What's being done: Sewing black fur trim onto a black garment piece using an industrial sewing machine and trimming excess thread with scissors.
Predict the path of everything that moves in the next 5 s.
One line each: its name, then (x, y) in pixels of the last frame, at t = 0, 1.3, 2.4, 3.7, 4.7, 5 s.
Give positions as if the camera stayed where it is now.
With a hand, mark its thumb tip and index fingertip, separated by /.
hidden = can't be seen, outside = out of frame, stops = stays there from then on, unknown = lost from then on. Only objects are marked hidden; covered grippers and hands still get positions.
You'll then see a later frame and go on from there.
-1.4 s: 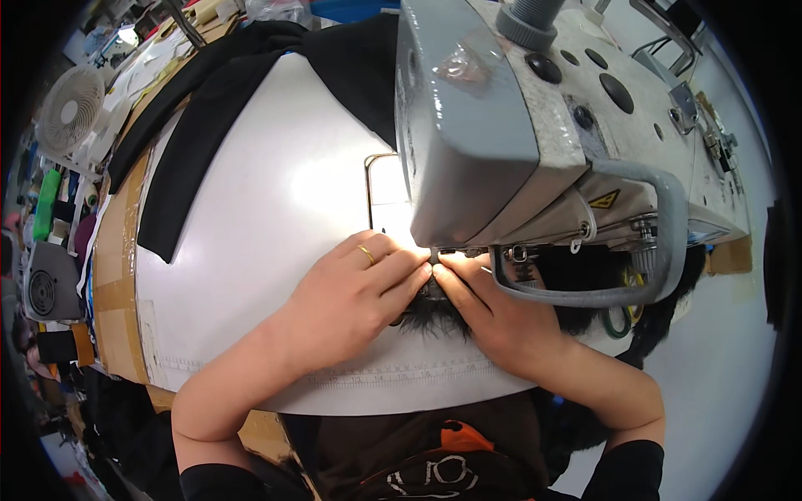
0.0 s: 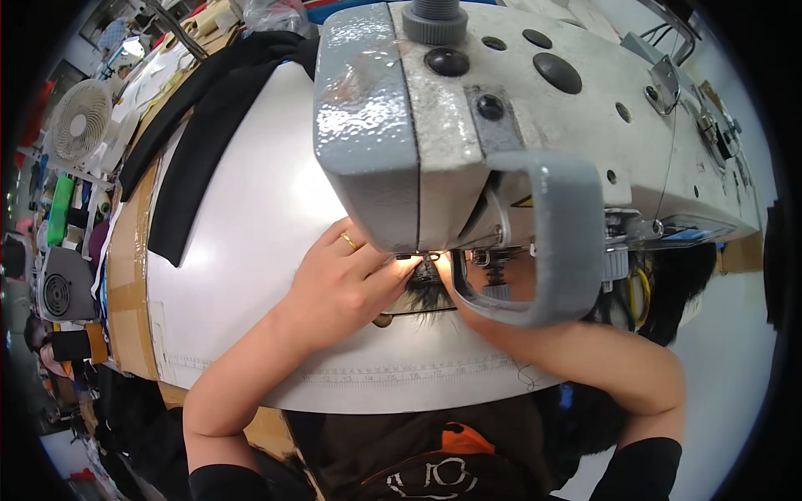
black garment with fur trim: (257, 69) (294, 58) (342, 50) (219, 195) (85, 237) (123, 235)
left hand: (392, 284)/(406, 265) (392, 268)/(387, 265) (396, 157)/(382, 129) (239, 300)/(218, 269) unknown
right hand: (461, 284)/(455, 272) (461, 267)/(464, 252) (503, 122)/(440, 121) (439, 327)/(430, 293) (185, 333)/(182, 320) outside/(240, 499)

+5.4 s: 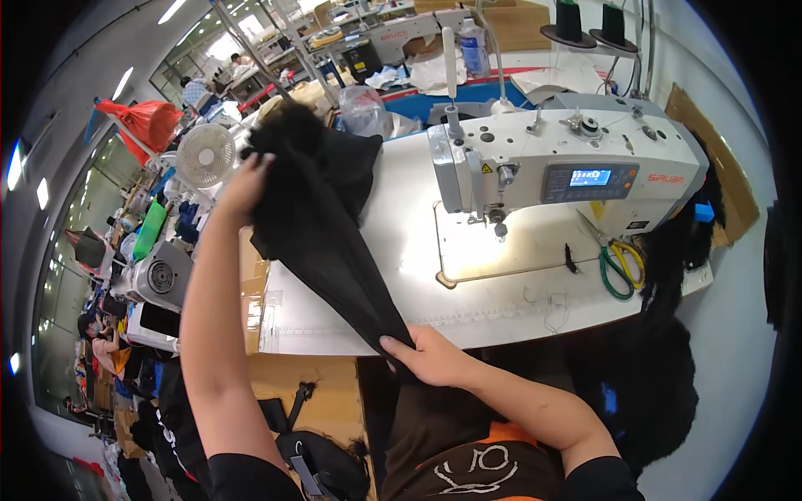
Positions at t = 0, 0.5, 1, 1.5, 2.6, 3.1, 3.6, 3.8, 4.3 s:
black garment with fur trim: (313, 207) (337, 217) (344, 207) (314, 211) (332, 210) (336, 215) stops
long black fur strip: (668, 269) (668, 269) (668, 269) (668, 269) (646, 259) (704, 245) (619, 323) (613, 337) (604, 349)
left hand: (260, 157)/(254, 157) (390, 225)/(363, 187) (373, 211)/(363, 184) (389, 314)/(390, 280) (487, 386)/(502, 377) (564, 367)/(577, 346) (613, 327)/(613, 324) (592, 355)/(596, 333) (578, 383)/(588, 335)
right hand: (375, 346)/(381, 362) (417, 397)/(413, 401) (410, 364)/(405, 363) (489, 365)/(487, 355) (653, 222)/(666, 224) (702, 253)/(690, 249) (564, 413)/(569, 397) (597, 377)/(587, 366) (610, 352)/(601, 344)

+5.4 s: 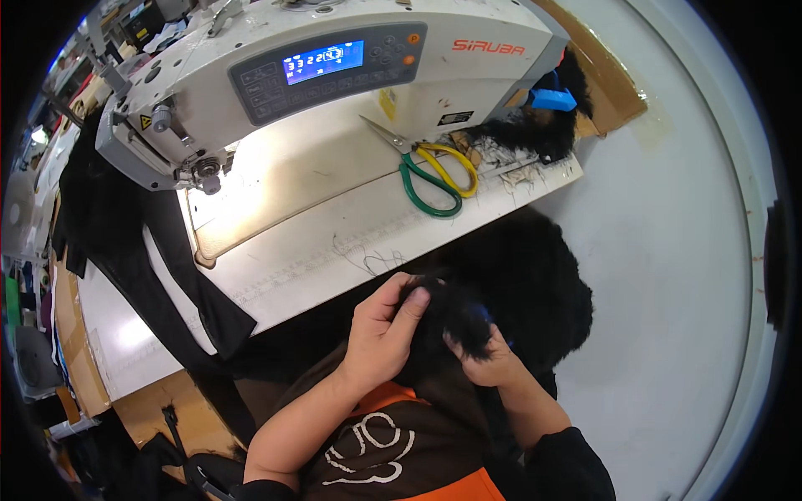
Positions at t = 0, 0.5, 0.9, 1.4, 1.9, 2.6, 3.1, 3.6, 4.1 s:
long black fur strip: (451, 313) (453, 311) (455, 312) (448, 321) (422, 311) (424, 309) (427, 322) (412, 312) (398, 297)
short black fur strip: (526, 134) (526, 134) (526, 134) (526, 134) (526, 134) (526, 134) (526, 142) (594, 155) (632, 167)
left hand: (422, 293)/(437, 285) (426, 303)/(438, 288) (434, 309)/(446, 289) (435, 318)/(451, 299) (416, 307)/(426, 297) (433, 311)/(435, 310) (429, 324)/(430, 327) (406, 296)/(423, 304) (380, 278)/(402, 286)
right hand: (443, 336)/(434, 317) (436, 328)/(424, 306) (436, 326)/(422, 304) (426, 340)/(408, 320) (434, 333)/(431, 304) (443, 306)/(440, 283) (559, 127)/(573, 131) (626, 121)/(618, 121) (653, 132)/(639, 128)

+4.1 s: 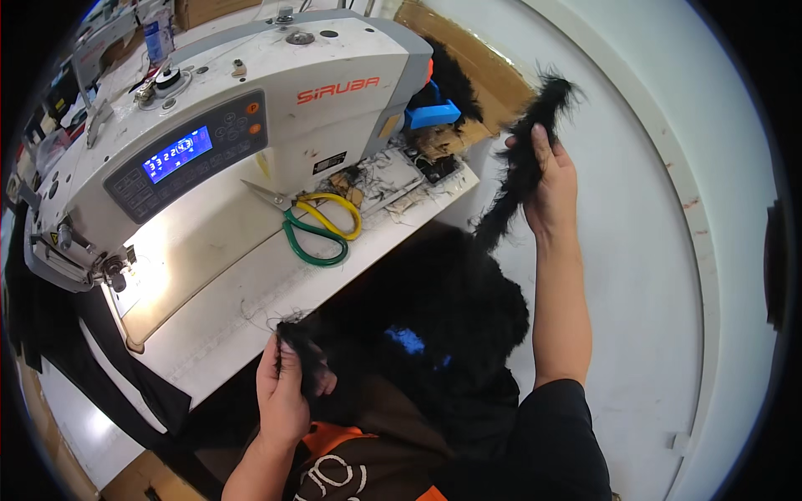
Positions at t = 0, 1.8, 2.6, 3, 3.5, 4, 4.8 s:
long black fur strip: (307, 351) (201, 432) (163, 467) (172, 470) (186, 475) (175, 475) (245, 435)
short black fur strip: (524, 163) (230, 359) (184, 389) (183, 392) (186, 393) (202, 388) (436, 72)
left hand: (283, 339)/(307, 341) (194, 429)/(176, 398) (150, 462)/(134, 439) (163, 467)/(150, 447) (174, 463)/(166, 461) (157, 470)/(144, 445) (216, 424)/(221, 408)
right hand: (538, 122)/(524, 122) (298, 349)/(310, 353) (254, 404)/(234, 361) (274, 389)/(253, 343) (289, 363)/(266, 325) (260, 367)/(261, 352) (453, 60)/(467, 53)

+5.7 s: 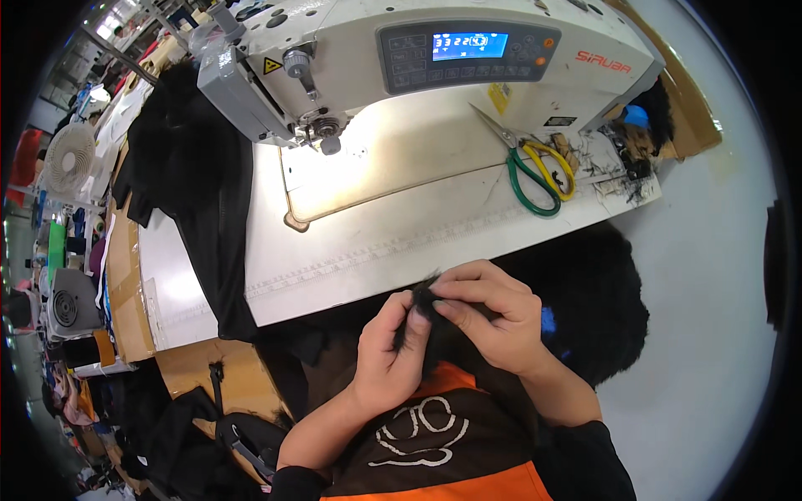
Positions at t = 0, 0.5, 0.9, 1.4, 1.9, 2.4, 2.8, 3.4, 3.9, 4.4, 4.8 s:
long black fur strip: (424, 313) (434, 325) (428, 325) (426, 260) (429, 258) (430, 254) (425, 255) (352, 283) (323, 292) (323, 289) (320, 286)
left hand: (424, 311)/(431, 300) (436, 327)/(446, 321) (437, 326)/(438, 322) (419, 277)/(420, 257) (411, 268)/(417, 250) (409, 268)/(417, 248) (418, 265)/(422, 248) (293, 310)/(296, 292) (252, 318)/(248, 305) (253, 314)/(247, 301) (251, 308)/(246, 298)
right hand: (439, 309)/(435, 288) (447, 320)/(443, 301) (446, 316)/(442, 297) (445, 268)/(443, 251) (452, 287)/(457, 251) (444, 285)/(455, 243) (445, 285)/(442, 247) (467, 267)/(449, 235) (479, 268)/(464, 237) (482, 268)/(466, 238) (478, 262)/(461, 236)

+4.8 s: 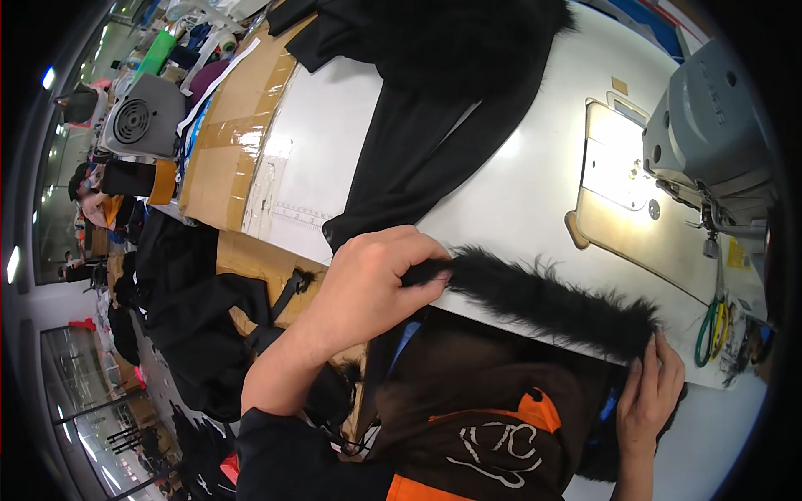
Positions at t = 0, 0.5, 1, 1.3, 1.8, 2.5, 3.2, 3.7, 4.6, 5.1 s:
long black fur strip: (533, 301) (541, 294) (633, 229) (645, 238) (649, 239) (651, 240) (644, 245) (596, 309) (567, 288) (625, 309)
scissors with green and yellow handles: (714, 319) (714, 319) (714, 319) (713, 316) (670, 363) (662, 341) (665, 334) (713, 327) (714, 317) (714, 317)
left hand: (444, 275)/(443, 258) (399, 277)/(408, 257) (605, 246)/(594, 231) (633, 252)/(619, 242) (644, 252)/(630, 241) (644, 260)/(633, 252) (636, 247)/(624, 250) (651, 215)/(644, 230) (461, 122)/(484, 128) (493, 145)/(504, 156)
right hand: (642, 366)/(653, 341) (628, 350)/(637, 333) (706, 280)/(717, 270) (698, 350)/(719, 325) (655, 383)/(663, 338) (649, 359)/(644, 318) (651, 354)/(649, 320) (705, 337)/(720, 312) (636, 361)/(620, 369) (703, 375)/(684, 383)

